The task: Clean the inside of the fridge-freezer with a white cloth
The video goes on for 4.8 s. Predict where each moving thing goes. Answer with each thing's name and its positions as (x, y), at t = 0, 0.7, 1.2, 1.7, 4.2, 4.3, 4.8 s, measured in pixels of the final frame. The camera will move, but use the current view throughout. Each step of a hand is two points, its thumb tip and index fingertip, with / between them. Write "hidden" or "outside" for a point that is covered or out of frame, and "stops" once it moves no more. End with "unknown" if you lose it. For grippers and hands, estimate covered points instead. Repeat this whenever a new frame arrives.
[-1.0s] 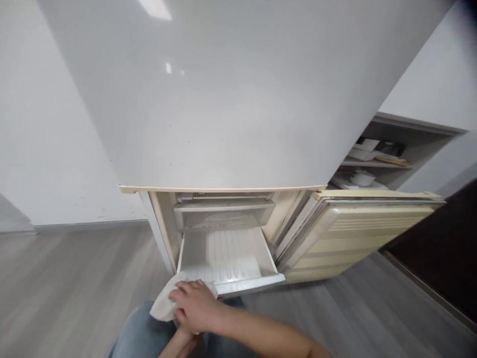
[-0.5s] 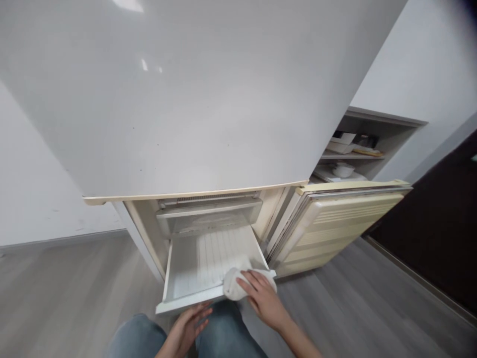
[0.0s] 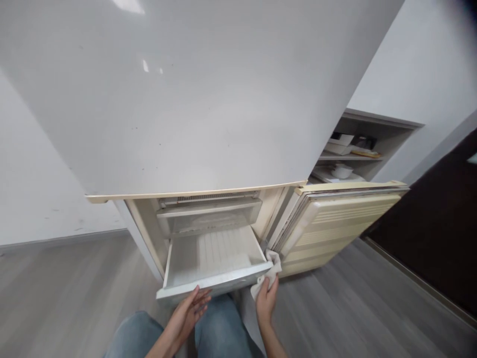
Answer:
white cloth: (269, 271) (251, 253) (248, 238) (234, 244) (180, 259) (187, 260) (231, 254)
large translucent freezer drawer: (214, 272) (214, 251) (212, 249) (208, 250) (210, 242) stops
left hand: (199, 286)/(207, 288) (201, 254)/(206, 255) (207, 253)/(208, 248) unknown
right hand: (268, 280)/(276, 273) (251, 252)/(258, 246) (239, 249)/(245, 238) (227, 255)/(232, 243) (187, 266)/(175, 263) (197, 265)/(184, 263) (240, 264)/(227, 255)

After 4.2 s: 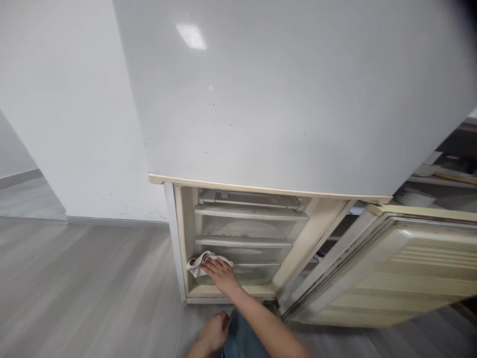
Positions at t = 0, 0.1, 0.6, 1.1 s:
white cloth: (204, 263) (211, 265) (259, 272) (285, 301)
left hand: (228, 328)/(231, 323) (228, 326)/(232, 323) (227, 309)/(229, 299) (225, 276)/(225, 268)
right hand: (211, 272)/(200, 265) (221, 274)/(208, 268) (269, 287)/(255, 272) (288, 296)/(286, 285)

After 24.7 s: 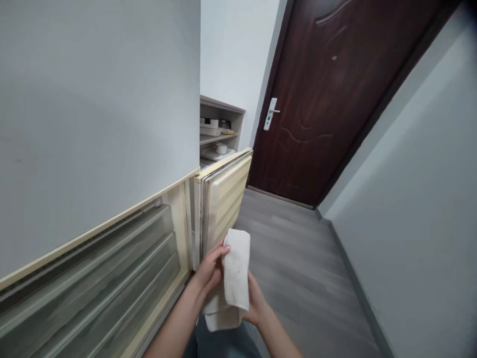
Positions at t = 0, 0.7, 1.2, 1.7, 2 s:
white cloth: (234, 276) (262, 272) (276, 272) (302, 240) (262, 169)
cream freezer door: (225, 204) (226, 209) (225, 212) (235, 220) (240, 229)
left hand: (231, 248)/(235, 237) (231, 174)/(225, 168) (230, 173)/(218, 162) (225, 159)/(225, 161) (220, 142)/(223, 145)
right hand: (241, 263)/(224, 269) (272, 266)/(259, 264) (286, 267)/(274, 264) (308, 238)/(296, 237) (247, 187)/(254, 167)

